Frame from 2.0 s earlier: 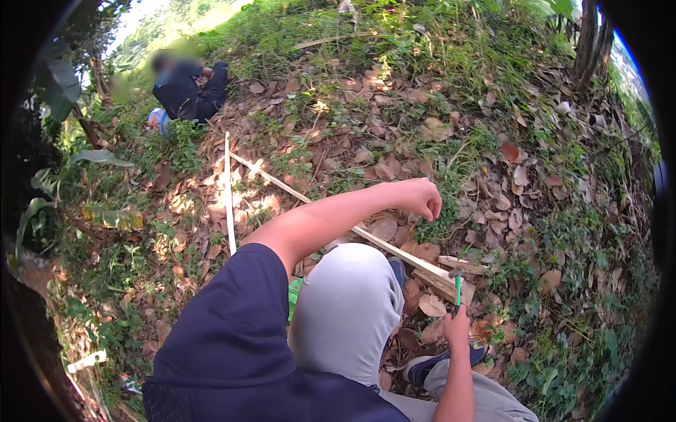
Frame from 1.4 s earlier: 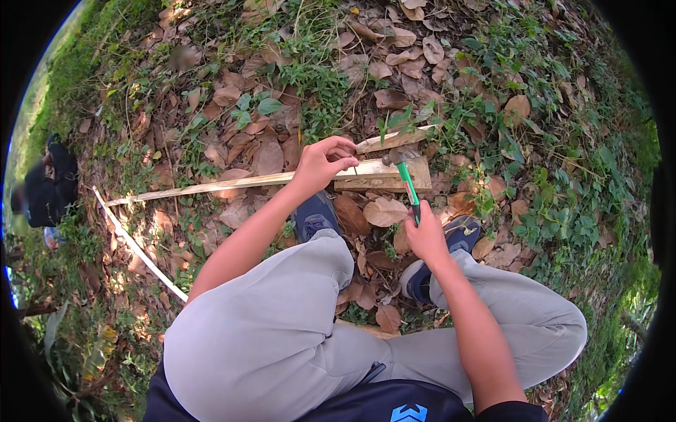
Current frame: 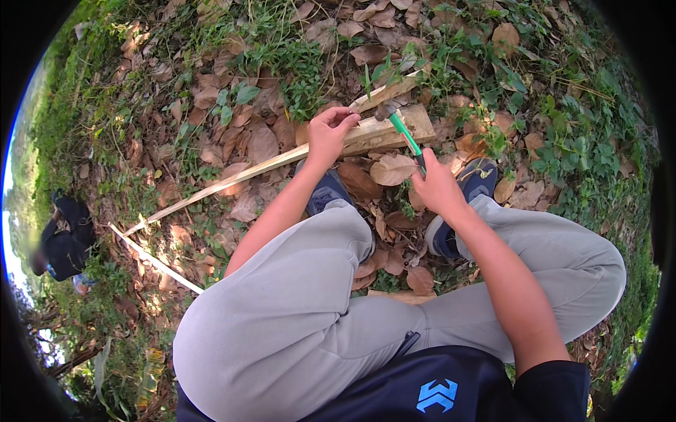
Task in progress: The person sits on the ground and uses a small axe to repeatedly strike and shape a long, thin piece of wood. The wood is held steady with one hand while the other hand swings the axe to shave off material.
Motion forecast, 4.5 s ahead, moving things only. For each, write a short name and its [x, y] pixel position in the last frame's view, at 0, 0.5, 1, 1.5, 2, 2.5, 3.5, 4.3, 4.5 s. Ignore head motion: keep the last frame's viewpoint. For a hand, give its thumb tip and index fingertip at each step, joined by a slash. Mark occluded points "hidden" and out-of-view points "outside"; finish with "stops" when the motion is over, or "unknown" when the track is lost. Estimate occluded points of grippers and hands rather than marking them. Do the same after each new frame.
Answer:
green-handled claw hammer: [404, 132] [404, 131] [404, 130] [405, 129] [420, 119] [419, 125] [419, 125] [405, 90] [404, 106]
small metal nail: [354, 112] [355, 114] [358, 116] [361, 115] [376, 108] stops
left hand: [356, 116]/[354, 113] [357, 119]/[357, 115] [359, 119]/[358, 116] [362, 120]/[361, 116] [376, 114]/[375, 112] [375, 113]/[374, 110] [377, 114]/[375, 112] stops
right hand: [417, 173]/[426, 164] [418, 172]/[426, 163] [418, 173]/[426, 163] [419, 171]/[425, 161] [432, 157]/[434, 146] [432, 163]/[436, 151] [432, 164]/[437, 153] [435, 122]/[437, 128] [430, 128]/[435, 137]

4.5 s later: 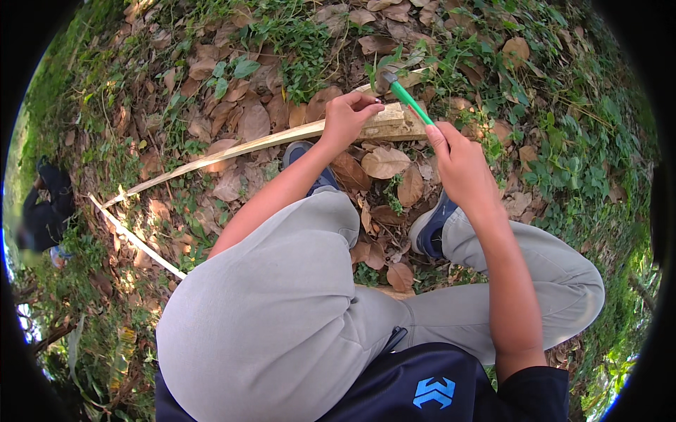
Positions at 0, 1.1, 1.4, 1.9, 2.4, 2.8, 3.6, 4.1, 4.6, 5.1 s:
green-handled claw hammer: [408, 100] [400, 103] [402, 112] [404, 111] [401, 103] [400, 110] stops
right hand: [432, 126]/[434, 135] [426, 133]/[431, 144] [420, 135]/[428, 144] [424, 133]/[430, 147] [425, 132]/[432, 147] [419, 136]/[427, 149] stops

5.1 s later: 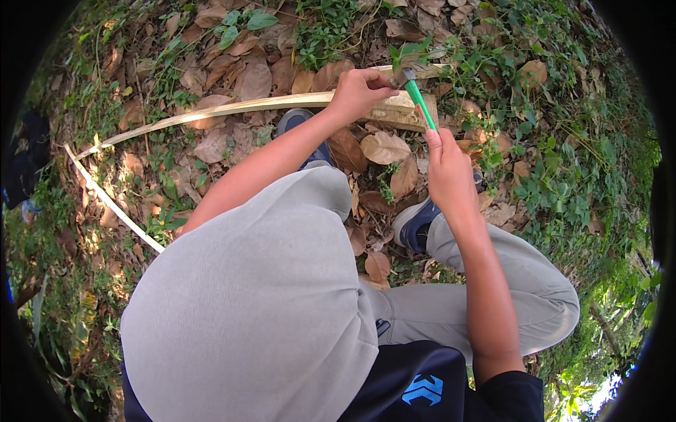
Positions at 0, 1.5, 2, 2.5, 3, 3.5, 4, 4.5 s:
green-handled claw hammer: [418, 100] [424, 110] [442, 93] [451, 84] [440, 81] [414, 89] [405, 89] [416, 84]
long thin wooden strip: [246, 107] [237, 108] [231, 110] [234, 105] [223, 95] stops
left hand: [396, 93]/[388, 89] [337, 119]/[340, 91] [316, 112]/[325, 93] [317, 109]/[321, 85] [297, 94]/[303, 69] [316, 96]/[316, 64] [322, 89]/[321, 74] [323, 89]/[322, 75]
right hand: [432, 129]/[435, 139] [436, 139]/[438, 151] [453, 126]/[443, 137] [462, 118]/[451, 128] [457, 120]/[450, 127] [432, 127]/[429, 126] stops

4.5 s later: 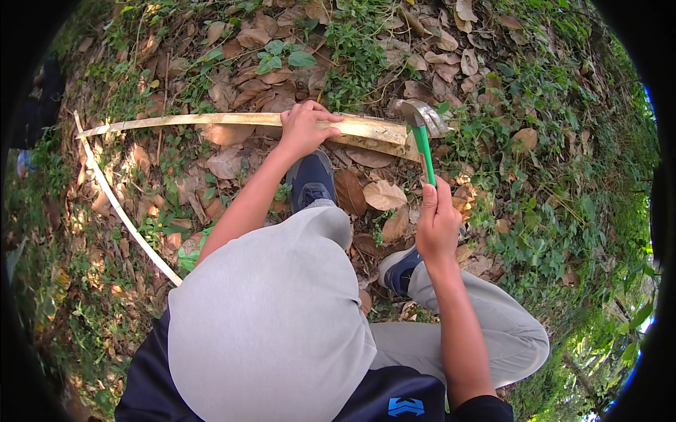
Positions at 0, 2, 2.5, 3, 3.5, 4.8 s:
green-handled claw hammer: [424, 146] [443, 144] [413, 148] [428, 148] [411, 146] [425, 148]

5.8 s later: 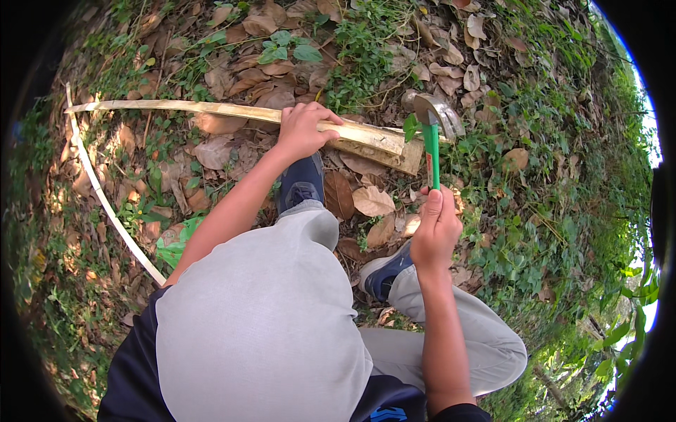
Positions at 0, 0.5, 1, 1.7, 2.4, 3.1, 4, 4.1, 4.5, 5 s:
green-handled claw hammer: [432, 143] [443, 139] [424, 140] [446, 156] [400, 163] [411, 151] [401, 162] [403, 164] [427, 163] [453, 149]
right hand: [433, 191]/[423, 191] [438, 194]/[427, 194] [429, 194]/[423, 196] [429, 197]/[421, 199] [410, 195]/[408, 200] [424, 196]/[418, 206] [413, 197]/[411, 197] [410, 196]/[406, 201] [419, 197]/[414, 193] [440, 194]/[434, 185]

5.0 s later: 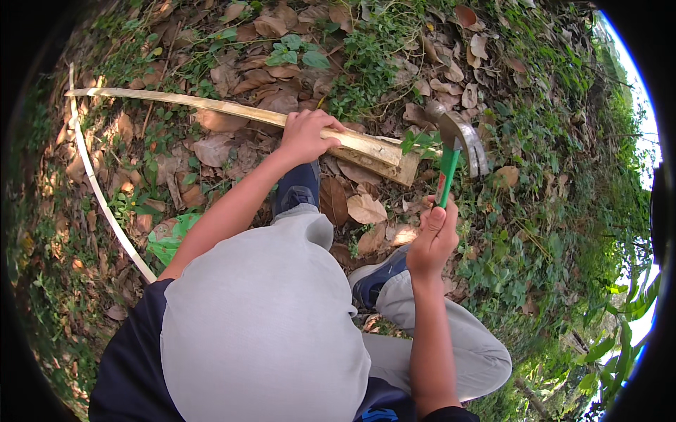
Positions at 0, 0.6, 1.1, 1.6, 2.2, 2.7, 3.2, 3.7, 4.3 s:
green-handled claw hammer: [449, 164] [407, 166] [422, 165] [415, 161] [401, 165] [436, 155] [436, 162] [429, 152] [432, 156]
right hand: [434, 206]/[428, 196] [406, 205]/[407, 198] [416, 204]/[411, 199] [410, 204]/[405, 202] [402, 203]/[401, 206] [420, 203]/[412, 201] [417, 207]/[415, 197] [419, 205]/[411, 199] [422, 207]/[413, 203]

